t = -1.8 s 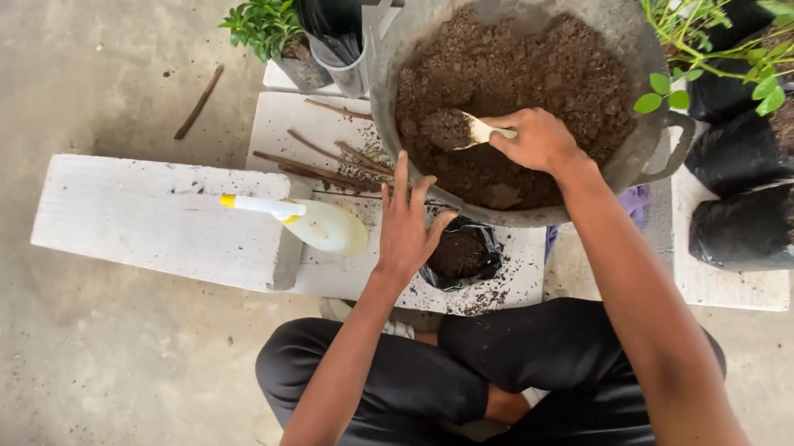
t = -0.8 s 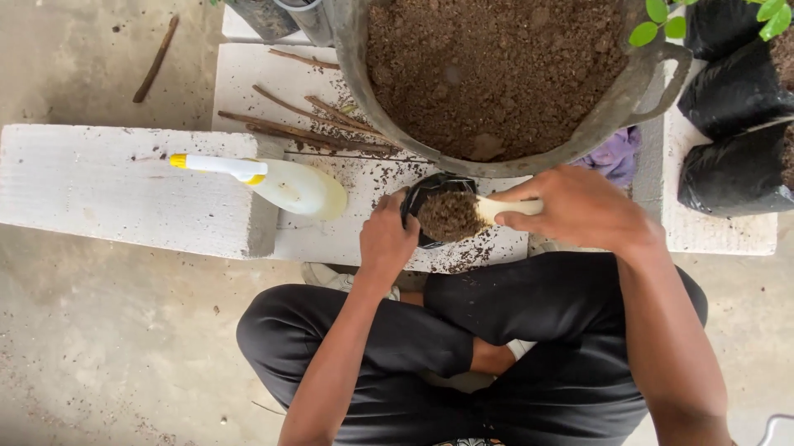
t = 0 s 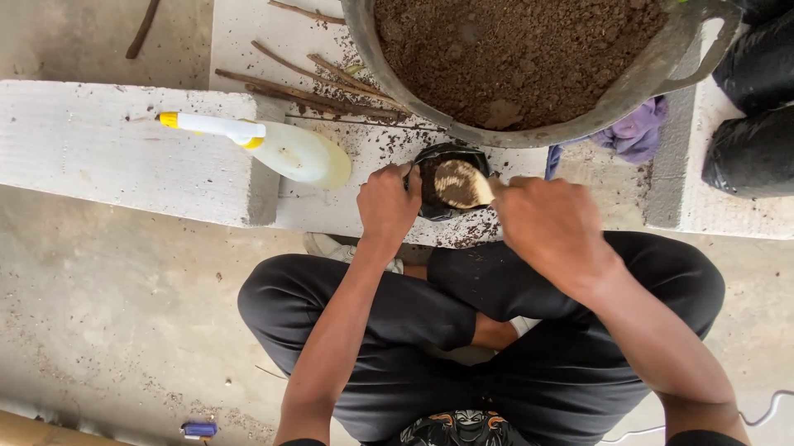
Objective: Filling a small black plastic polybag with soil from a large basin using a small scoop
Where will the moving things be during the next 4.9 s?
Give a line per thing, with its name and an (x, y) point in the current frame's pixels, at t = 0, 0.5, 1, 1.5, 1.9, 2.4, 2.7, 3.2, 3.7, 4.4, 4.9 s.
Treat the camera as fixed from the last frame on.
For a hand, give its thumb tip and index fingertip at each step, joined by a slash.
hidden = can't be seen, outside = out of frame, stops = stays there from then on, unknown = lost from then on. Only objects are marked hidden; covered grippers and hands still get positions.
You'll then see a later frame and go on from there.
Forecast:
cream plastic scoop: (471, 187) (452, 181) (500, 169) (511, 42) (493, 69) (528, 56) (513, 132) (487, 193) (476, 196) (464, 195) (455, 184)
left hand: (412, 171)/(407, 168) (409, 170)/(405, 166) (414, 144)/(393, 120) (433, 131)/(412, 94) (437, 131)/(411, 93) (437, 158)/(389, 112) (425, 185)/(406, 145) (417, 170)/(410, 153) (416, 168)/(410, 160) stops
right hand: (513, 194)/(507, 206) (494, 189)/(486, 198) (555, 171)/(547, 164) (551, 58)/(550, 47) (533, 79)/(510, 79) (574, 76)/(557, 53) (561, 142)/(540, 119) (531, 197)/(509, 182) (513, 196)/(497, 194) (497, 210)/(506, 221) (482, 196)/(492, 200)

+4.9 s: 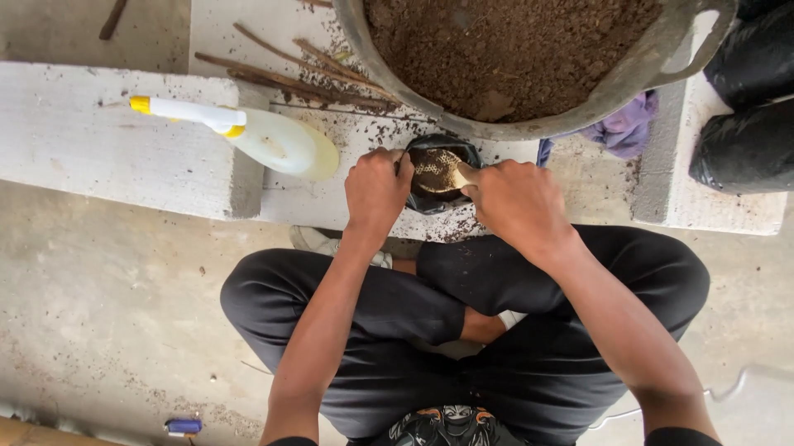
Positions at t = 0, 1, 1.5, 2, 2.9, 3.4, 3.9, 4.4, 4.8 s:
cream plastic scoop: (449, 173) (451, 174) (444, 152) (447, 157) (462, 175) (454, 166) (457, 156) (449, 166) (435, 185)
left hand: (404, 159)/(402, 155) (407, 159)/(401, 163) (399, 162)/(394, 172) (400, 168)/(393, 183) (420, 145)/(405, 133) (415, 130)/(412, 126) (411, 151)/(397, 156) (415, 137)/(412, 132) (411, 137)/(407, 133)
right hand: (477, 185)/(487, 190) (462, 187)/(478, 194) (466, 179)/(479, 192) (458, 180)/(468, 188) (487, 187)/(484, 198) (477, 185)/(463, 187) (483, 180)/(480, 165) (481, 183)/(483, 188) (467, 202)/(464, 210)

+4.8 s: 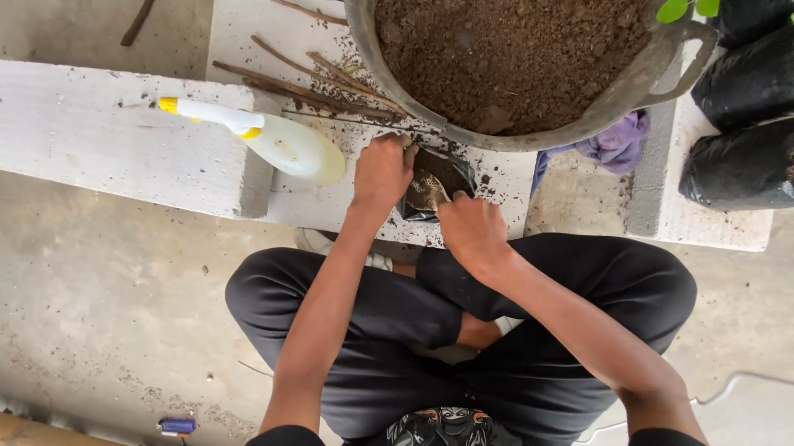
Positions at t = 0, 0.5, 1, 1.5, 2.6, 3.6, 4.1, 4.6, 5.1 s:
cream plastic scoop: (433, 195) (442, 201) (446, 189) (455, 167) (524, 81) (495, 105) (484, 111) (496, 89) (468, 146)
left hand: (411, 149)/(408, 146) (420, 156)/(411, 147) (405, 156)/(396, 167) (424, 153)/(419, 149) (420, 156)/(415, 145) (419, 158)/(415, 146) (418, 161)/(413, 145) (416, 164)/(407, 136) (411, 198)/(382, 203)
right hand: (463, 211)/(460, 219) (475, 209)/(470, 224) (471, 200)/(466, 202) (482, 186)/(474, 194) (557, 94)/(562, 91) (525, 103)/(518, 99) (516, 110)/(509, 106) (528, 97)/(518, 88) (506, 151)/(490, 134)

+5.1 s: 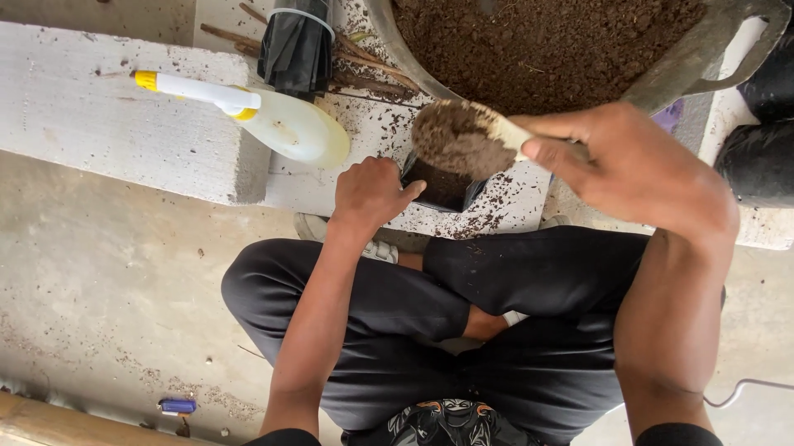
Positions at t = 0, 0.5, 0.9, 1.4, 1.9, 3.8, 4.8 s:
cream plastic scoop: (491, 139) (478, 191) (462, 152) (459, 180) (464, 172) (457, 169) (466, 170)
left hand: (417, 186)/(385, 190) (403, 184)/(385, 194) (406, 147)/(396, 148) (377, 112)/(334, 90) (382, 97)/(350, 69) unknown
right hand: (536, 148)/(516, 126) (513, 207)/(500, 189) (505, 187)/(480, 164) (499, 196)/(495, 200) (492, 181)/(510, 190) (481, 179)/(492, 186) (493, 185)/(507, 196)

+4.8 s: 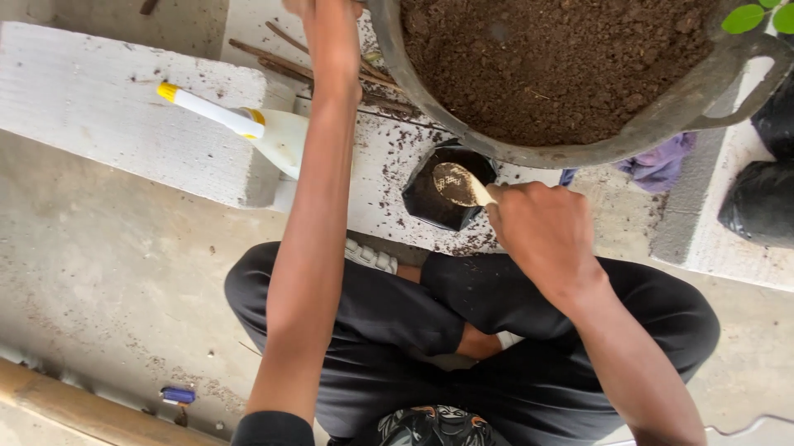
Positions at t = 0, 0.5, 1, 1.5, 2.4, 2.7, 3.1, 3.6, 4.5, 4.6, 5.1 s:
cream plastic scoop: (469, 187) (478, 197) (472, 189) (445, 195) (449, 183) (456, 192) (465, 207) (441, 188) (519, 104) (563, 40) (576, 16)
left hand: outside (427, 188)/(403, 158) (409, 179)/(407, 179) (404, 179)/(402, 179) (405, 174)/(403, 179) (403, 175)/(402, 179) (403, 176)/(400, 189) (410, 166)/(405, 172) (409, 158)/(403, 157) stops
right hand: (495, 205)/(510, 217) (521, 211)/(528, 233) (508, 221)/(510, 228) (493, 210)/(491, 226) (498, 209)/(474, 199) (496, 211)/(485, 215) (502, 222)/(505, 218) (472, 212)/(468, 204) (604, 143)/(582, 115) (634, 88)/(619, 66) (609, 39)/(612, 46)

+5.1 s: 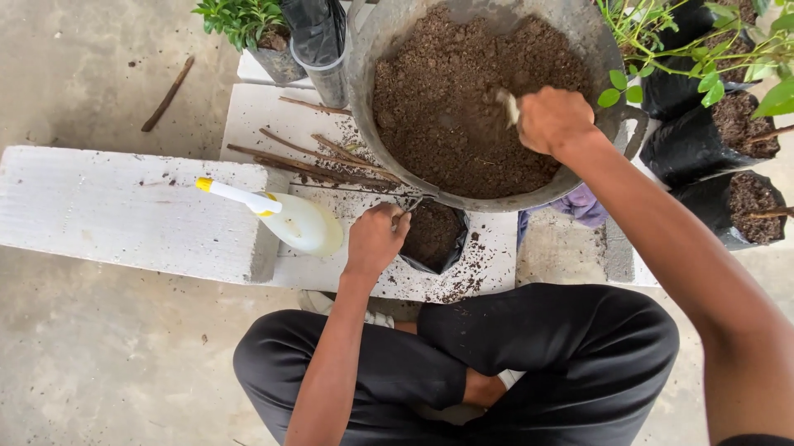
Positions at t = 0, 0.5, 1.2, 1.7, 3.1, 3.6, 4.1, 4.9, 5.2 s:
cream plastic scoop: (509, 108) (523, 95) (513, 89) (519, 101) (475, 108) (468, 117) (486, 153) (460, 215) (446, 235)
left hand: (406, 216)/(400, 218) (408, 217)/(402, 218) (414, 221)/(408, 223) (408, 216)/(403, 219) (412, 213)/(408, 219) (412, 215)/(406, 216) (408, 248)/(394, 215) (409, 238)/(399, 247) (406, 232)/(400, 242)
right hand: (533, 120)/(538, 124) (545, 123)/(547, 125) (532, 110)/(535, 119) (539, 118)/(541, 129) (505, 118)/(494, 106) (505, 129)/(490, 115) (529, 164)/(508, 147) (503, 259)/(480, 230) (481, 260)/(474, 244)

